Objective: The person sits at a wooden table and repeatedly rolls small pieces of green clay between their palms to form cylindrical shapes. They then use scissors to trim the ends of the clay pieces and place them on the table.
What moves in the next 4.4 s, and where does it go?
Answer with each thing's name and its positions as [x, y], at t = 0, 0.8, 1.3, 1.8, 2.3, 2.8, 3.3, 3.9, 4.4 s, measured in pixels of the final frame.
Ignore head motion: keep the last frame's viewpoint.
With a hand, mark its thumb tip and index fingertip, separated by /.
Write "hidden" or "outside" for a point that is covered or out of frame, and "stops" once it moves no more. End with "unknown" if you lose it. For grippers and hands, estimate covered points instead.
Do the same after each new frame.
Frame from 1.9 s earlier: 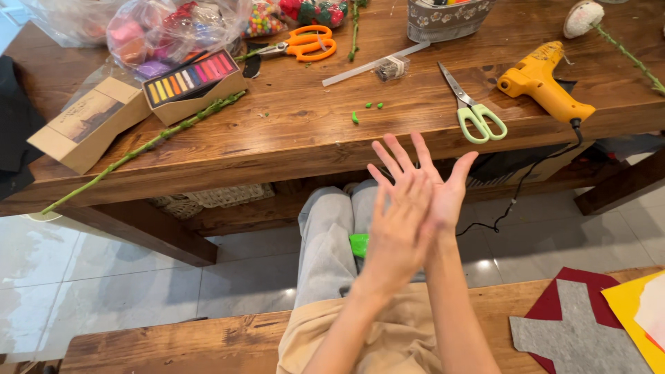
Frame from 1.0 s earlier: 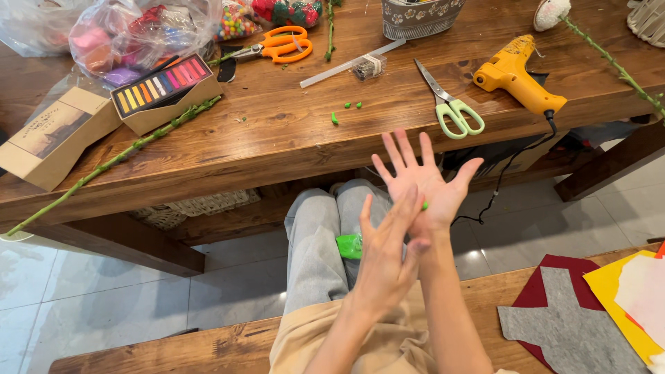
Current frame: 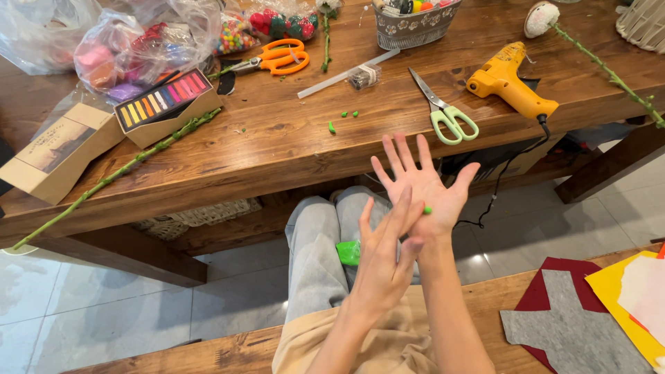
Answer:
light green-handled scissors: [442, 110] [442, 110] [442, 110] [442, 110] [442, 110] [442, 110] [442, 110] [442, 110] [454, 119]
thicker green clay roll: [427, 210] [432, 209] [425, 208] [391, 190] [394, 183] [391, 190] [382, 188] [360, 183] [324, 166]
left hand: [419, 239]/[410, 188] [428, 237]/[421, 184] [421, 207]/[420, 183] [387, 195]/[368, 151] [391, 187]/[386, 180] [386, 194]/[384, 191] [378, 187]/[378, 183] [350, 182]/[352, 180] [309, 166]/[319, 165]
right hand: [480, 163]/[422, 133] [481, 160]/[423, 132] [478, 157]/[415, 130] [393, 188]/[376, 177] [403, 179]/[388, 177] [398, 185]/[385, 188] [390, 188]/[380, 187] [396, 157]/[394, 142] [466, 143]/[478, 138]

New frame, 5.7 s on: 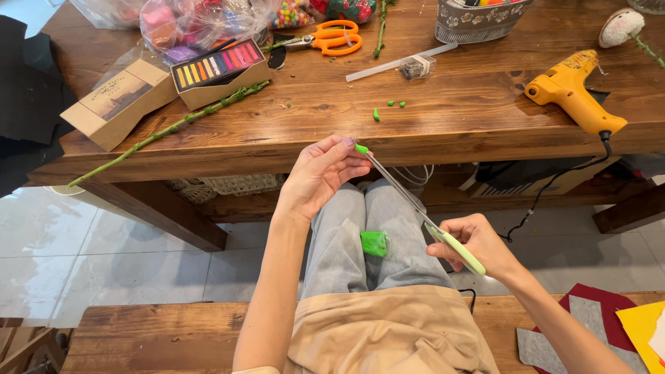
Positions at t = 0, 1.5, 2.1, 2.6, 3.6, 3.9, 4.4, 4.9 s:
light green-handled scissors: [434, 226] [441, 226] [442, 225] [440, 224] [496, 107] stops
thicker green clay roll: [362, 150] [362, 161] [364, 156] [364, 157] [379, 141] [403, 153] stops
left hand: [351, 142]/[357, 147] [352, 150]/[358, 158] [353, 147]/[360, 151] [354, 148]/[361, 151] [364, 142]/[374, 141] [387, 152]/[397, 151] stops
right hand: [427, 254]/[443, 256] [441, 256]/[460, 258] [437, 253]/[459, 260] [436, 253]/[458, 259] [458, 118]/[455, 113] [419, 153]/[416, 154] [422, 153]/[421, 152] [431, 148]/[423, 139]

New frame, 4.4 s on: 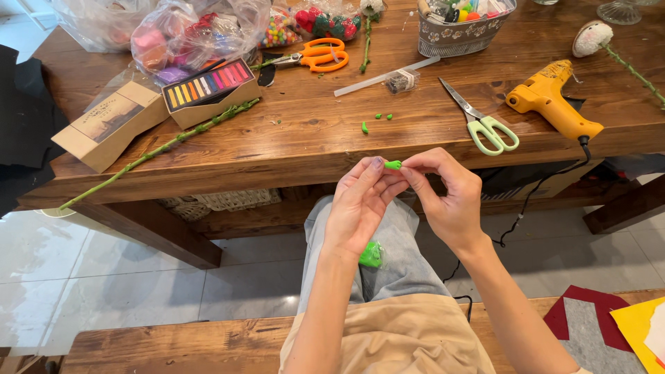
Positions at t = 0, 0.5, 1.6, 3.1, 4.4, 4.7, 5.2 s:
thicker green clay roll: [393, 164] [392, 165] [394, 166] [404, 179] [393, 155] stops
left hand: [377, 164]/[387, 163] [378, 164]/[386, 163] [379, 163]/[387, 164] [413, 177]/[415, 168] [397, 146]/[400, 137] [396, 135]/[397, 137] [401, 142]/[402, 137]
right hand: [407, 165]/[405, 164] [416, 161]/[407, 152] [422, 158]/[404, 161] [413, 179]/[404, 191] [399, 150]/[390, 163] [406, 145]/[388, 160] [405, 152]/[393, 163]

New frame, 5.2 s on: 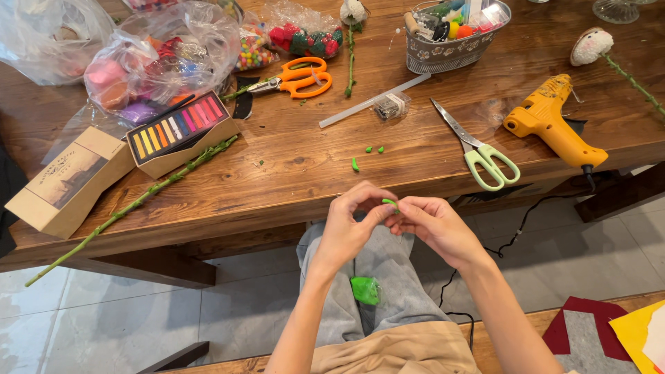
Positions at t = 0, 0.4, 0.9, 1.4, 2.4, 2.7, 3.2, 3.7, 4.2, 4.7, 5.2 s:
thicker green clay roll: [391, 203] [390, 197] [381, 161] [365, 158] stops
slim green clay roll: [354, 164] [354, 164] [354, 164] [354, 164] [354, 164] [354, 164] [354, 164] [354, 164] [354, 164] [344, 156] [333, 146]
plastic-wrapped green clay lump: [366, 290] [366, 290] [366, 290] [366, 290] [366, 290] [363, 292] [365, 292] [359, 253] [347, 270] [352, 276] [352, 276]
left hand: [396, 203]/[397, 198] [386, 188]/[385, 185] [359, 160]/[358, 150] [359, 174]/[353, 158] [335, 208]/[339, 203] [359, 302]/[356, 278] [368, 308]/[360, 280] [353, 265]/[357, 251] [342, 178]/[337, 169] [352, 168]/[352, 167] [334, 147]/[336, 139]
right hand: [401, 204]/[388, 215] [399, 194]/[382, 196] [381, 169]/[382, 153] [365, 165]/[368, 160] [399, 197]/[396, 199] [365, 310]/[364, 280] [370, 305]/[363, 279] [353, 269]/[360, 240] [348, 282]/[341, 257] [372, 246]/[362, 238] [358, 165]/[369, 161]

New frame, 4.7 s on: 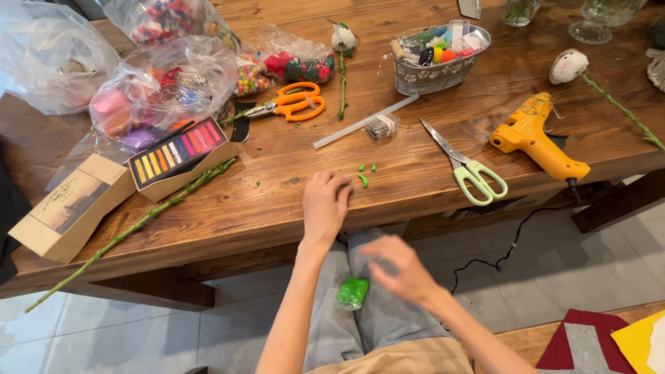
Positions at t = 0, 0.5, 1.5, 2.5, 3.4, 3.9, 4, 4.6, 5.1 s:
thicker green clay roll: [364, 181] [364, 177] [381, 160] [384, 159] [376, 178] stops
slim green clay roll: [341, 175] [330, 165] [363, 162] [364, 165] [355, 174] [361, 179] [359, 180] stops
left hand: [349, 186]/[349, 184] [330, 166]/[333, 159] [361, 164]/[365, 153] [366, 174]/[358, 160] [354, 182]/[358, 172] [358, 182]/[357, 174] [356, 180]/[355, 171] [334, 304]/[332, 303] [339, 298]/[345, 298]
right hand: [371, 263]/[361, 254] [355, 182]/[366, 179] [383, 158]/[379, 153] [387, 165]/[386, 157] [376, 182]/[370, 173] [374, 184]/[370, 174] [373, 182]/[369, 173] [362, 307]/[349, 279] [352, 297]/[346, 281]

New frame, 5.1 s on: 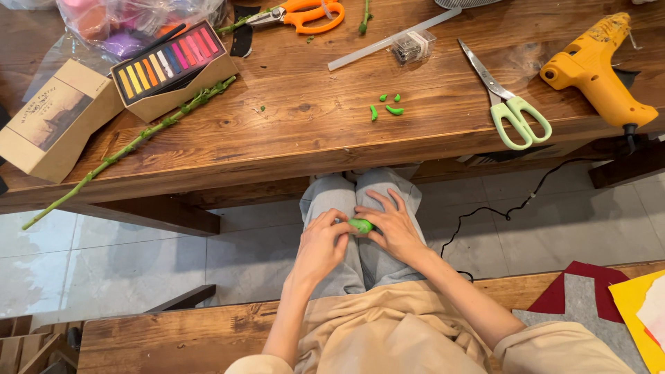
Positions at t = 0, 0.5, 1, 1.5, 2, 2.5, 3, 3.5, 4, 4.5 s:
plastic-wrapped green clay lump: [359, 226] [364, 225] [363, 223] [360, 221] [369, 223] [360, 218] [368, 238] stops
tiny pinch of green clay: hidden hidden hidden hidden hidden [321, 183] [346, 175] [374, 170] [406, 163] [400, 178]
left hand: [348, 235]/[353, 236] [358, 229]/[357, 222] [353, 224]/[350, 225] [341, 215]/[341, 219] [358, 217]/[360, 217] [320, 187]/[323, 185] [341, 171]/[349, 169] [375, 178]/[372, 174] [376, 167]/[388, 173] [403, 180]/[412, 162]
right hand: [359, 236]/[355, 219] [360, 234]/[358, 220] [356, 233]/[357, 220] [353, 231]/[356, 222] [358, 228]/[356, 218] [357, 227]/[355, 205] [365, 246]/[357, 205] [384, 190]/[374, 170] [398, 165]/[387, 172] [402, 160]/[410, 204]

